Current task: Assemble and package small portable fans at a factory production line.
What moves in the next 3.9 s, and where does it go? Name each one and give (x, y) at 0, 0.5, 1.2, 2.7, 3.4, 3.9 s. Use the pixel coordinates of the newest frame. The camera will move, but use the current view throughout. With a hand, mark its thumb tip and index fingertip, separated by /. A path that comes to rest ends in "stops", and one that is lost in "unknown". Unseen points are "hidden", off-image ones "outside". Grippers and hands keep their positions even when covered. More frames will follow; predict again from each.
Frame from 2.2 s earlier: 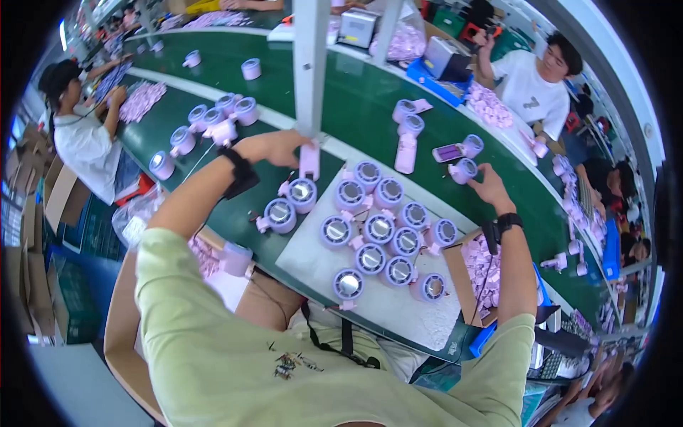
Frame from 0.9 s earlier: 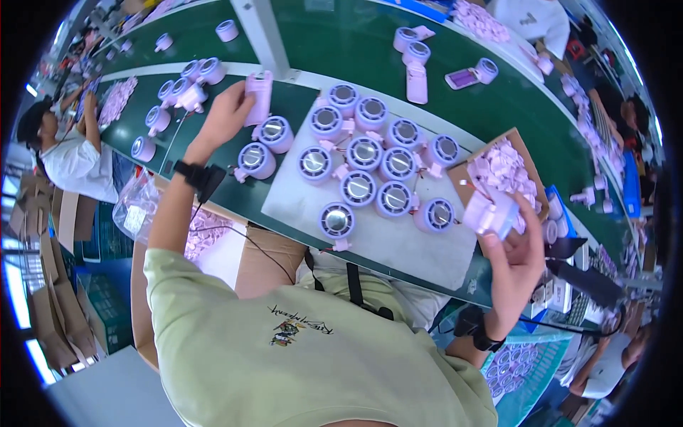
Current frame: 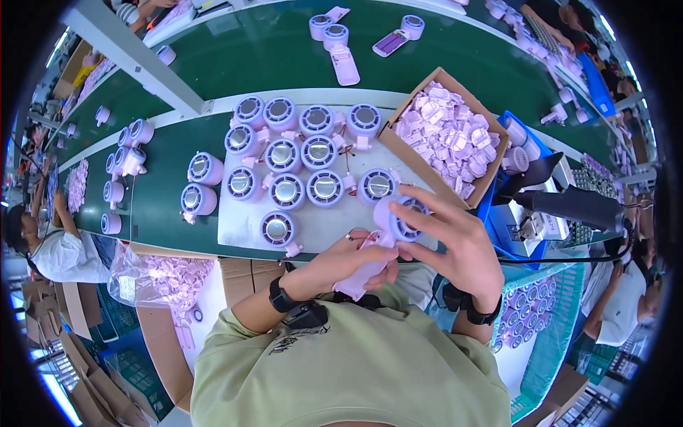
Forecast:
lilac fan head: (402, 217) (350, 198) (357, 172) (359, 205) (359, 154) (430, 203)
pink fan handle shell: (361, 271) (341, 262) (370, 240) (397, 254) (377, 239) (397, 268)
small pink hinge cover: hidden hidden (426, 194) hidden (369, 186) (407, 230)
black electric screwdriver: (571, 206) (571, 206) (571, 206) (571, 206) (572, 221) (590, 269)
left hand: (389, 254)/(404, 258) (353, 233)/(379, 238) (375, 229)/(391, 191) (390, 239)/(412, 214) (372, 186)/(403, 190) (415, 238)/(420, 249)
right hand: (413, 249)/(400, 210) (424, 145)/(430, 140) (425, 201)/(434, 182) (388, 242)/(372, 255) (570, 190)/(573, 184) (584, 233)/(588, 236)

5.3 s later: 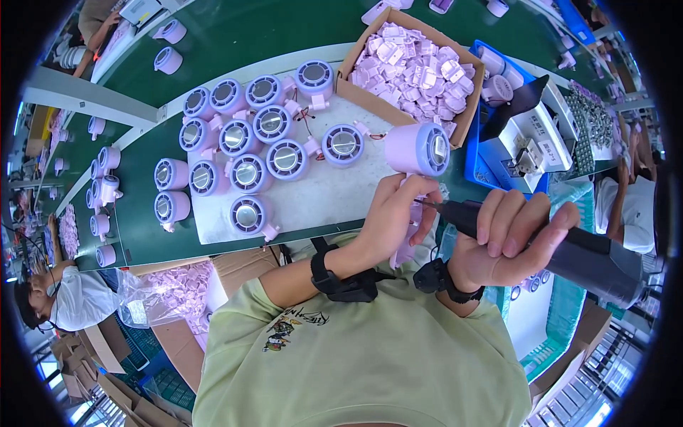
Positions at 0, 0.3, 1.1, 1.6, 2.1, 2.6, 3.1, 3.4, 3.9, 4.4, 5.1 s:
lilac fan head: (418, 148) (418, 143) outside outside stops
pink fan handle shell: (408, 235) (410, 230) outside (344, 12) stops
black electric screwdriver: (555, 248) (558, 255) (587, 215) (585, 169) (577, 167) (572, 131) stops
lilac fan head: (168, 61) (168, 61) (168, 61) (182, 43) (195, 25) (375, 196) (265, 354) (213, 357) (236, 290) (196, 322) (260, 281)
pink fan handle shell: hidden hidden hidden hidden hidden hidden (205, 348) (205, 348) (226, 337) (245, 327) (173, 282)
pink fan handle shell: hidden hidden hidden hidden hidden hidden (199, 350) (199, 350) (219, 340) (238, 330) (167, 276)
left hand: (428, 179)/(436, 203) (429, 172)/(439, 194) outside (202, 48)/(179, 38) (228, 32)/(208, 22) (379, 193)/(371, 146) (297, 318)/(295, 305) (218, 339)/(212, 340) (221, 331)/(199, 332) (250, 325)/(235, 330) (182, 285)/(160, 283)
right hand: (566, 235)/(559, 210) (576, 254)/(571, 219) (546, 176)/(554, 171) (565, 142)/(567, 139) (552, 169)/(573, 171) (395, 197)/(413, 131) (318, 282)/(280, 235) (298, 247)/(279, 189) (310, 237)/(315, 178) (262, 266)/(267, 208) (316, 275)/(293, 212)

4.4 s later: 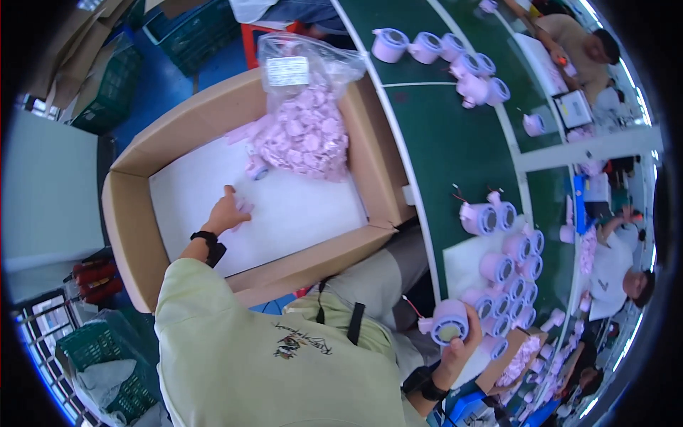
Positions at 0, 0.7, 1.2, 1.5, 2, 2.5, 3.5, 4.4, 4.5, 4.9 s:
lilac fan head: (449, 323) (473, 362) (481, 371) (511, 332) (496, 356) (504, 380) (516, 351) (506, 356) (506, 356) (503, 378)
pink fan handle shell: (242, 208) (384, 184) (475, 238) (489, 360) (439, 364) (459, 373) (472, 372) (460, 381) (461, 379) (468, 394)
pink fan handle shell: (244, 206) (397, 183) (479, 152) stops
left hand: (250, 217)/(234, 192) (385, 204)/(389, 168) (501, 231)/(501, 217) (491, 362)/(492, 341) (432, 370)/(440, 362) (467, 379)/(463, 375) (486, 366)/(492, 354) (466, 372)/(474, 368) (463, 375)/(469, 370) (484, 395)/(490, 380)
right hand: (458, 339)/(464, 304) (466, 379)/(478, 339) (479, 384)/(485, 353) (503, 347)/(500, 324) (471, 361)/(502, 340) (504, 380)/(509, 357) (510, 362)/(516, 362) (471, 376)/(487, 374) (472, 377)/(486, 376) (473, 387)/(465, 377)

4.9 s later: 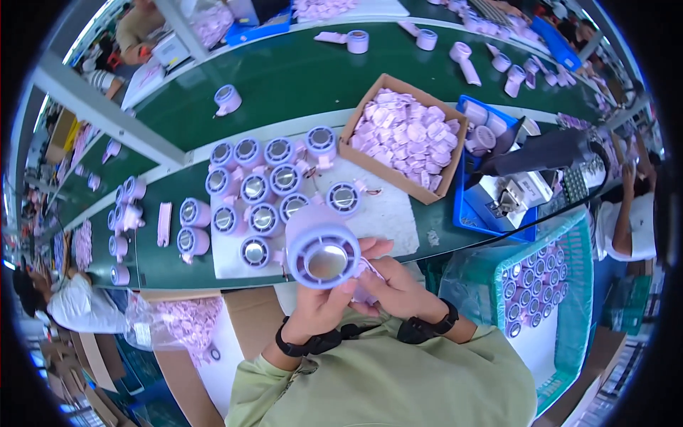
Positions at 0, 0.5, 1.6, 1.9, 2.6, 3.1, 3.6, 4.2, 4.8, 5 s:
black electric screwdriver: (539, 154) (539, 154) (554, 262) (528, 258) (508, 275) (546, 270) (537, 187) (537, 154) stops
lilac fan head: (322, 250) (353, 189) (416, 201) (408, 201) (398, 200) (316, 123) (277, 72) stops
pink fan handle shell: (363, 286) (358, 267) (402, 267) (400, 267) (398, 274) (300, 202) (327, 80) stops
pink fan handle shell: (164, 224) (164, 224) (164, 224) (164, 224) (164, 224) (164, 224) (165, 223) (165, 221) (138, 256) (226, 287)
small pink hinge cover: (335, 246) (346, 229) (414, 232) (409, 231) (402, 235) hidden hidden hidden hidden hidden
lilac fan head: (343, 199) (343, 199) (343, 199) (343, 199) (343, 199) (343, 199) (343, 199) (345, 200) (348, 220) (346, 226)
left hand: (351, 280)/(361, 240) (338, 224)/(365, 227) (403, 224)/(423, 239) (403, 221)/(420, 239) (394, 228)/(410, 237) (315, 147)/(325, 169) (228, 95)/(226, 102) (169, 236)/(160, 237) (123, 258)/(122, 245) (215, 282)/(220, 270)
right hand: (357, 275)/(340, 281) (494, 166)/(545, 158) (572, 240)/(567, 215) (541, 246)/(534, 218) (541, 288)/(526, 261) (572, 265)/(569, 228) (500, 190)/(520, 178) (341, 206)/(347, 178) (349, 245)/(343, 228) (352, 246)/(354, 208)

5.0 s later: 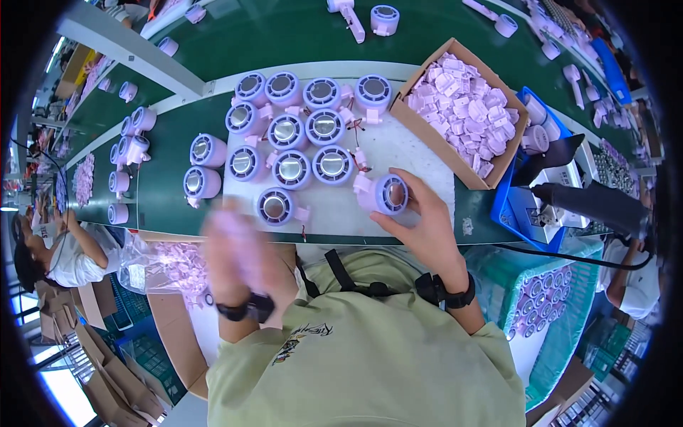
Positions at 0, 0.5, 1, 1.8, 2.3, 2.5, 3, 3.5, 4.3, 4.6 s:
black electric screwdriver: (592, 206) (592, 206) (592, 206) (592, 206) (592, 206) (592, 206) (607, 213) (612, 246) (507, 261) (494, 259)
pink fan handle shell: (237, 243) (379, 247) (351, 235) (377, 235) (386, 239) (390, 235) (386, 249) (387, 256) (400, 247) (403, 248)
lilac fan head: (384, 194) (415, 216) (374, 169) (386, 171) (375, 182) (353, 176) (400, 169) (416, 190) (422, 178) (422, 179)
small pink hinge cover: hidden hidden hidden (379, 203) (384, 207) (387, 208) (393, 212) (400, 226) (416, 210) (416, 210)
left hand: (225, 237)/(233, 223) (403, 245)/(407, 251) (327, 191)/(396, 202) (384, 218)/(396, 202) (382, 214)/(402, 195) (374, 208)/(394, 188) (383, 200)/(407, 209) (390, 210)/(412, 228) (408, 201)/(426, 214) (408, 201)/(425, 216)
right hand: (384, 217)/(396, 176) (436, 244)/(416, 200) (480, 116)/(485, 106) (395, 220)/(394, 206) (397, 219)/(384, 221) (383, 217)/(365, 228) (595, 180)/(600, 179) (600, 213)/(608, 217) (516, 234)/(542, 216) (509, 233)/(533, 225)

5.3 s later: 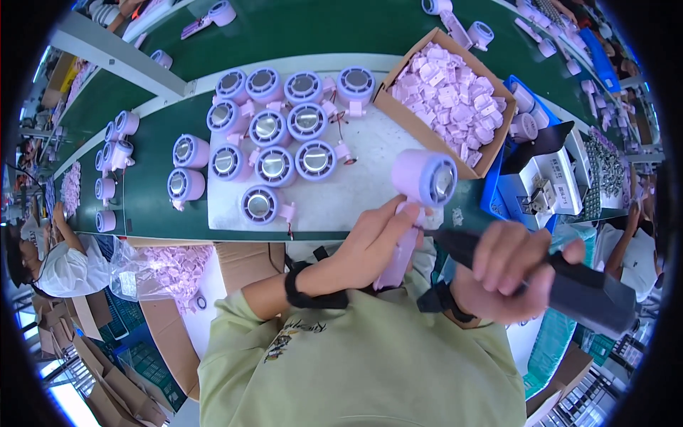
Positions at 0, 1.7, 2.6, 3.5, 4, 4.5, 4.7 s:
pink fan handle shell: (398, 254) (390, 27) (390, 27) hidden hidden hidden hidden
lilac fan head: (425, 177) (384, 5) (384, 5) hidden hidden hidden hidden
lilac fan head: (480, 35) hidden (198, 200) (190, 226) stops
lilac fan head: (198, 301) (198, 301) (198, 301) (193, 303) (221, 270) (228, 266) (230, 262)
left hand: (410, 208)/(424, 215) (198, 288)/(205, 282) (219, 324)/(227, 324) (204, 307)/(197, 285) (179, 286)/(179, 288) (190, 282)/(178, 287) (193, 285)/(181, 288)
right hand: (554, 280)/(574, 255) (539, 39)/(537, 34) (213, 197)/(187, 180) (218, 322)/(191, 277) (240, 275)/(225, 241) (246, 272)/(233, 237) (247, 268)/(236, 234)

